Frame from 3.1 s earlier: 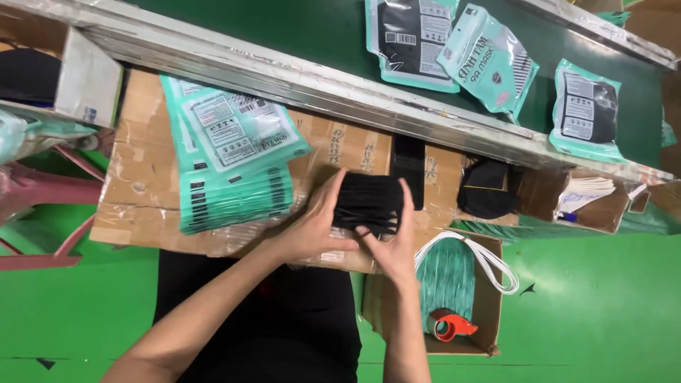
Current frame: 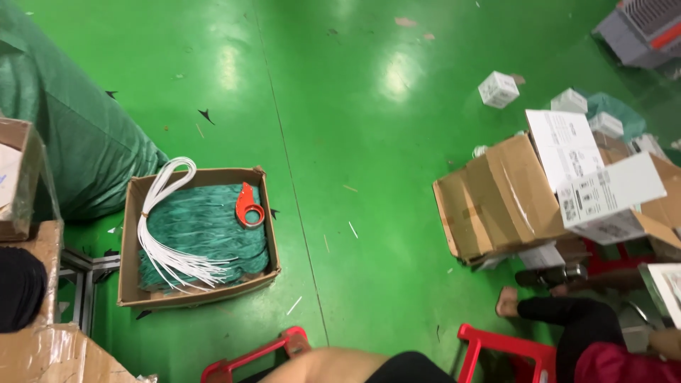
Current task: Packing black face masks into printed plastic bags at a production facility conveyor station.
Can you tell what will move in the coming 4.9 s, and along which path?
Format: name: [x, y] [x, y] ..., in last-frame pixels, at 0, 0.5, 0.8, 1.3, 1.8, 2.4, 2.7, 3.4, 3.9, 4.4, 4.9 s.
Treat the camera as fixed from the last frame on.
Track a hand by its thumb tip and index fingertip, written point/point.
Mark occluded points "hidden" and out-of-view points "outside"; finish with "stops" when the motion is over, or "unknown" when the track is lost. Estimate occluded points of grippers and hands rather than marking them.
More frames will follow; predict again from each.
right hand: [285, 245]/[289, 229] [130, 353]/[123, 328] outside outside outside outside outside outside outside outside outside

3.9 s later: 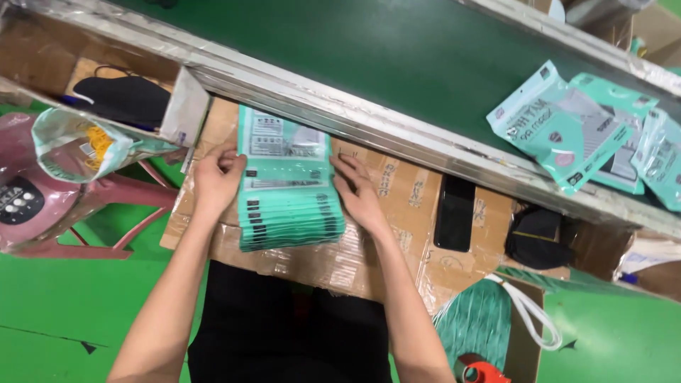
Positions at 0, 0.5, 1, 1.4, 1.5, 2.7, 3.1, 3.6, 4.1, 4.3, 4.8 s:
stack of black face masks: hidden hidden [244, 15] [244, 15] [272, 15] [429, 249] [423, 247] [423, 242] [332, 218] [334, 236] [375, 243]
teal printed plastic bag: hidden hidden [281, 157] [281, 157] [281, 157] [281, 157] [281, 157] [281, 157] [293, 155] [307, 167] [359, 173]
left hand: [244, 160]/[238, 147] [235, 151]/[229, 146] [231, 161]/[208, 134] [216, 88]/[213, 49] [207, 38]/outside [404, 284]/[398, 207] [404, 267]/[402, 206] [326, 226]/[333, 215] [306, 199]/[307, 191] [312, 217]/[317, 207] [353, 254]/[353, 246]
right hand: [340, 179]/[337, 160] [334, 180]/[328, 157] [333, 169]/[342, 145] [352, 180]/[346, 164] [352, 184]/[346, 167] [413, 264]/[463, 228] [411, 271]/[432, 240] [437, 255]/[451, 239] [364, 204]/[365, 192] [358, 218]/[357, 203] [386, 236]/[392, 227]

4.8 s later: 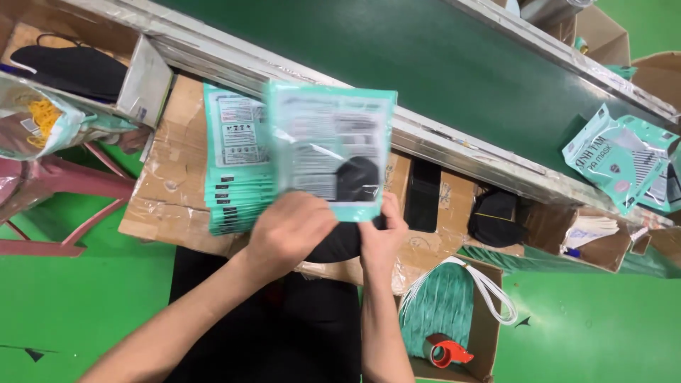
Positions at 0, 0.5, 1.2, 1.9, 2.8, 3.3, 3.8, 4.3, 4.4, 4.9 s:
stack of black face masks: [346, 211] [350, 187] [423, 232] [385, 251] hidden hidden hidden hidden hidden hidden
teal printed plastic bag: [330, 151] [295, 135] [379, 232] [364, 246] [516, 107] stops
stack of black face masks: hidden hidden outside outside outside [399, 13] [400, 227] [389, 238] [388, 238] [401, 221]
left hand: [325, 220]/[325, 210] [331, 206]/[327, 195] [382, 234]/[394, 215] [363, 217]/[364, 206] outside [337, 42]/[352, 7] [370, 261]/[372, 193] [374, 260]/[367, 191] [372, 252]/[366, 188] [292, 193]/[294, 183]
right hand: [356, 209]/[361, 202] [354, 225]/[350, 217] [412, 240]/[432, 226] [423, 231]/[422, 238] [415, 205]/[435, 184] [424, 212]/[446, 191] [376, 246]/[428, 207] [362, 255]/[415, 215] [362, 253]/[413, 214] [413, 223]/[411, 213]

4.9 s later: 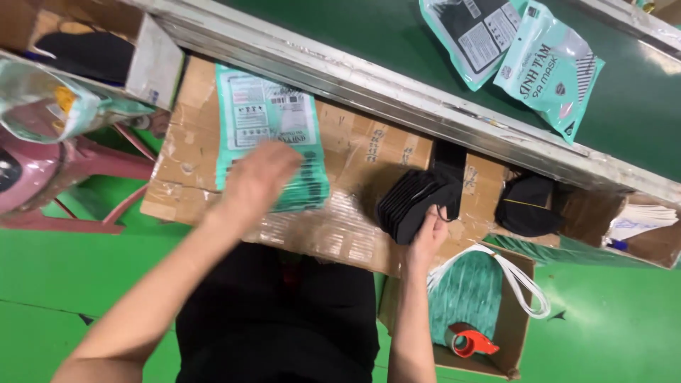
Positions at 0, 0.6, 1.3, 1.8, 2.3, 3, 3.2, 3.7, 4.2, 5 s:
stack of black face masks: [415, 204] [296, 169] [314, 168] [342, 201] [411, 216] [452, 161] [410, 194] [401, 219] [391, 249] hidden
teal printed plastic bag: [268, 115] [255, 101] [254, 95] [316, 127] [376, 135] [385, 109] [357, 160] [401, 233] [375, 242] [470, 169]
left hand: [299, 176]/[301, 165] [266, 148]/[275, 146] [272, 133]/[284, 125] [298, 173]/[307, 161] [363, 206]/[357, 180] [375, 242]/[378, 243] [393, 264]/[407, 256] [396, 234]/[405, 225] [357, 206]/[358, 203] [340, 108]/[343, 70]
right hand: [430, 206]/[429, 196] [324, 157]/[320, 143] [333, 157]/[332, 144] [338, 184]/[347, 174] [395, 205]/[410, 198] [393, 215]/[392, 205] [414, 234]/[431, 211] [420, 247]/[431, 249] [441, 230]/[445, 228] [487, 175]/[499, 185]

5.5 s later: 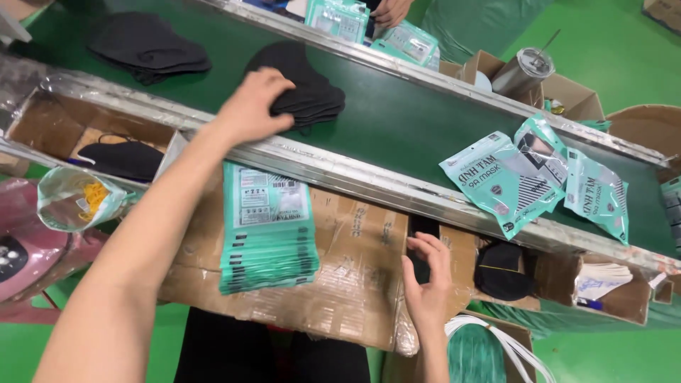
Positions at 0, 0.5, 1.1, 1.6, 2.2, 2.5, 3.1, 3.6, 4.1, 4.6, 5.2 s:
stack of black face masks: [298, 87] [412, 273] [379, 277] [395, 269] [303, 251] [303, 272] [319, 277] [335, 265] [297, 240] [238, 236] [150, 231]
teal printed plastic bag: [268, 202] [268, 202] [268, 202] [268, 202] [269, 209] [291, 216] [285, 244] [305, 275] [259, 243] [165, 310] [143, 201]
left hand: [277, 105]/[283, 82] [377, 269]/[391, 238] [374, 307]/[363, 241] [315, 254]/[318, 239] [287, 243]/[285, 238] [293, 248]/[292, 244] [297, 270]/[288, 253] [309, 320]/[315, 302] [296, 297]/[287, 276] [226, 295]/[211, 278] [165, 212]/[153, 210]
right hand: [405, 257]/[412, 240] [398, 279]/[421, 251] [365, 300]/[410, 261] [412, 277]/[407, 268] [326, 242]/[328, 230] [325, 265]/[338, 259] [341, 276]/[356, 248] [353, 309]/[352, 295] [342, 291]/[339, 267] [303, 285]/[290, 269] [296, 210]/[298, 209]

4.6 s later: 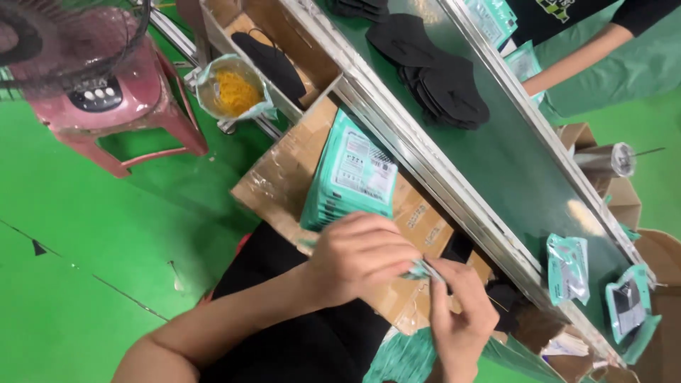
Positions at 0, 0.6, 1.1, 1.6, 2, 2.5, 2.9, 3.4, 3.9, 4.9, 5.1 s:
stack of black face masks: [419, 222] [371, 211] [406, 230] [464, 290] [562, 290] hidden hidden hidden hidden hidden hidden
teal printed plastic bag: [417, 268] [412, 167] [474, 197] [551, 291] [673, 333] outside stops
stack of black face masks: [436, 77] [436, 77] [436, 77] [436, 77] [436, 77] [442, 110] [472, 258] [430, 293] [445, 298] [423, 291] [420, 292]
single black face mask: hidden hidden hidden hidden hidden hidden [480, 184] [480, 184] [539, 257] hidden hidden
left hand: [408, 262]/[412, 246] [373, 164]/[369, 159] [409, 195]/[408, 187] [487, 268]/[488, 257] [477, 198]/[506, 182] [421, 124]/[448, 107] [445, 233]/[468, 230] [434, 296]/[454, 247] [520, 241]/[523, 240] [406, 309]/[423, 252] [405, 303]/[413, 255]
right hand: [436, 274]/[438, 259] [440, 206]/[441, 205] [450, 218]/[448, 222] [481, 280]/[481, 279] [585, 308]/[596, 315] [465, 286]/[475, 276] [472, 289]/[532, 283] [420, 301]/[445, 291] [444, 308]/[460, 304] [407, 298]/[459, 284] [404, 298]/[436, 286]

